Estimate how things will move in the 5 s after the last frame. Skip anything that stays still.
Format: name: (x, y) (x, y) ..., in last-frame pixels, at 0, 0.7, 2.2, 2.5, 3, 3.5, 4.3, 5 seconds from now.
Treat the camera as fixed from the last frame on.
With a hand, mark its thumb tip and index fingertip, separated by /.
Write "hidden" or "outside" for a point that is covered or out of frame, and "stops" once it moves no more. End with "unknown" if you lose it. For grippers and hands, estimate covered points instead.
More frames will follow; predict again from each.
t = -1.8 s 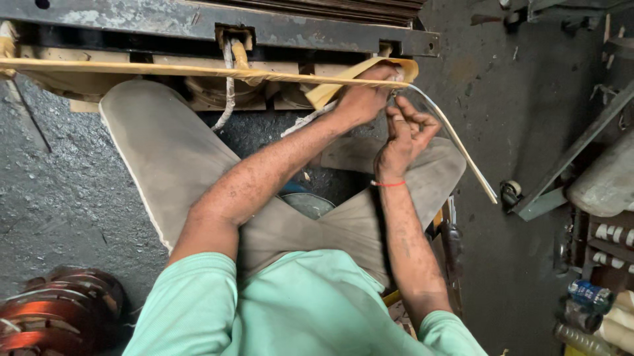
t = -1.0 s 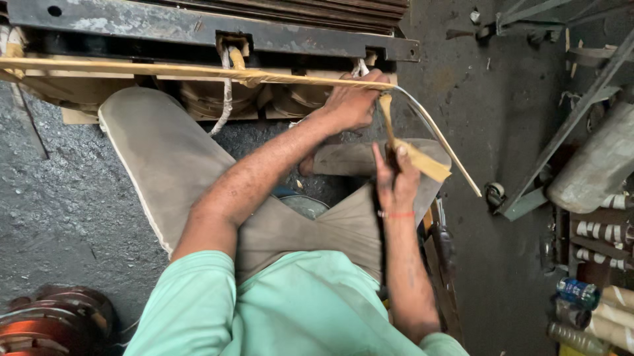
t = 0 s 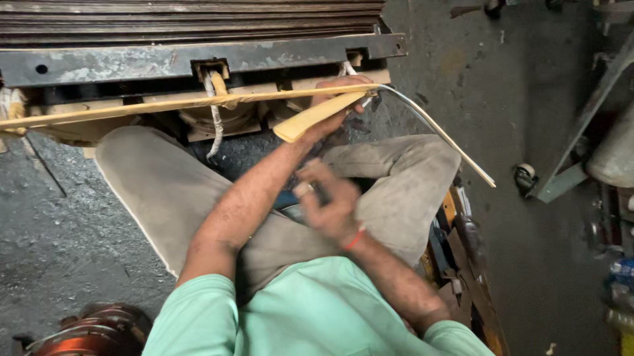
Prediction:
short tan insulating paper strip: (317, 114) (310, 81) (360, 142) (308, 119) (296, 86) (319, 32) (386, 71) (392, 113)
left hand: (361, 96)/(368, 91) (354, 88)/(359, 80) (372, 104)/(363, 81) (355, 94)/(355, 87) (344, 87)/(351, 90) (337, 86)/(330, 78) (361, 98)/(364, 80) (365, 108)/(388, 67)
right hand: (304, 187)/(306, 174) (364, 100)/(370, 92) (351, 150)/(355, 140) (313, 155)/(315, 140) (383, 111)/(399, 88) (361, 98)/(373, 60) (382, 93)/(378, 78) (388, 131)/(430, 118)

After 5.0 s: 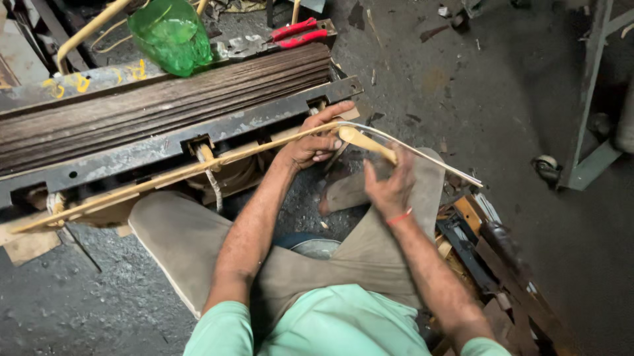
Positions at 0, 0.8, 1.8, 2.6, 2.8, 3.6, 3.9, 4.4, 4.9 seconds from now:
short tan insulating paper strip: (365, 142) (364, 141) (360, 143) (345, 125) (334, 104) (331, 88) (325, 104) (310, 111) (320, 140)
left hand: (338, 144)/(352, 105) (337, 150)/(333, 135) (342, 140)/(342, 134) (334, 129)/(338, 118) (336, 121)/(323, 115) (327, 110)/(325, 118) (322, 87)/(306, 101) (328, 144)/(337, 93) (318, 134)/(324, 102)
right hand: (368, 159)/(397, 140) (395, 149)/(374, 141) (359, 154)/(371, 135) (354, 129)/(353, 123) (383, 109)/(389, 89) (347, 129)/(341, 120) (345, 126)/(338, 119) (343, 127)/(333, 122) (361, 127)/(357, 111)

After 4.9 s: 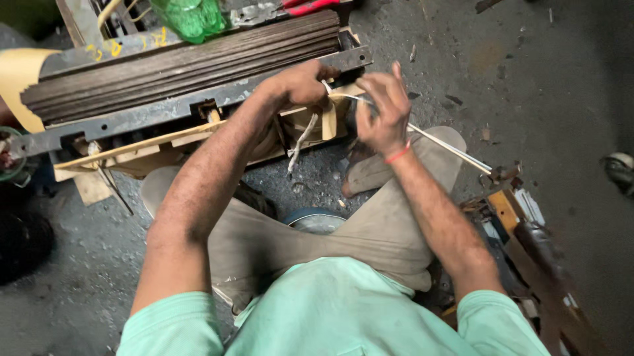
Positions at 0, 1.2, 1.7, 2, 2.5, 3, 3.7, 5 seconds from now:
short tan insulating paper strip: (330, 114) (352, 90) (350, 87) (351, 88) hidden hidden (363, 85) (347, 83)
left hand: (326, 107)/(337, 74) (343, 96)/(338, 91) (345, 90)/(344, 89) (351, 100)/(343, 89) (361, 89)/(354, 87) (369, 86)/(357, 83) (361, 94)/(344, 88) (350, 94)/(320, 56)
right hand: (363, 100)/(360, 82) (382, 57)/(379, 56) (352, 82)/(351, 84) (357, 81)/(354, 89) (320, 37)/outside (225, 41)/(229, 9) (248, 33)/outside (350, 86)/(347, 93)

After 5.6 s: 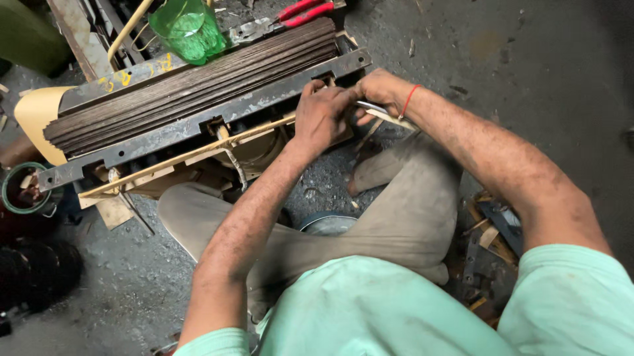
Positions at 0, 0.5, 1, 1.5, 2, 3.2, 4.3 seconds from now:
left hand: (347, 113)/(357, 93) (343, 109)/(364, 76) (343, 111)/(364, 72) (350, 103)/(360, 86) (349, 68)/(354, 67) (371, 115)/(371, 88) (393, 110)/(397, 102)
right hand: (344, 99)/(346, 101) (373, 106)/(370, 88) (361, 104)/(363, 100) (435, 102)/(450, 58) (411, 123)/(406, 104) (487, 172)/(536, 152) (512, 144)/(516, 129)

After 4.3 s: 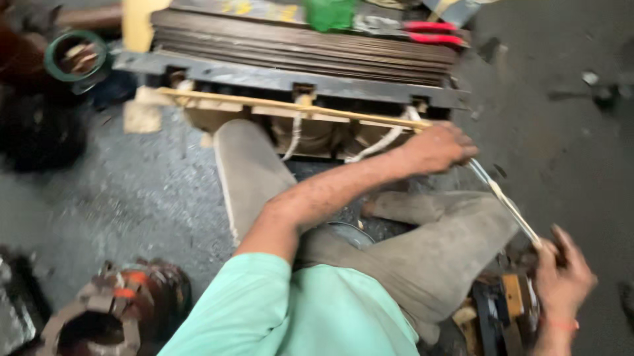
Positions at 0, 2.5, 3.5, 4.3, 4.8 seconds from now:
long tan insulating paper strip: hidden hidden (379, 238) (360, 209) (381, 217)
curled tan insulating paper strip: hidden hidden (274, 222) (225, 192) (216, 132)
right hand: (546, 242)/(556, 231) (456, 252)/(478, 245) (473, 274)/(475, 247) (460, 259)/(471, 238) (449, 265)/(465, 246)

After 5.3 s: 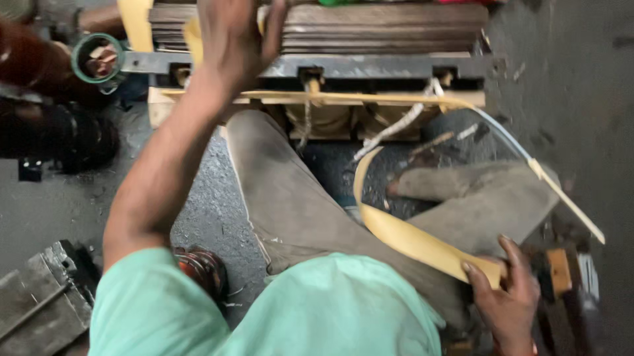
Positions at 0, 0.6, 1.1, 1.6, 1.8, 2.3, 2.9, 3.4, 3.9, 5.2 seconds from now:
long tan insulating paper strip: (406, 238) (428, 236) (383, 200) (378, 206) (379, 207) (393, 208) (399, 210) (531, 267) (562, 252) (476, 227)
right hand: (468, 261)/(499, 235) (509, 259)/(532, 245) (497, 245)/(494, 240) (493, 249)/(492, 249) (498, 251)/(494, 250) (495, 237)/(503, 253) (484, 240)/(502, 234) (628, 319)/outside (532, 295)/(547, 278) (555, 229)/(568, 164)

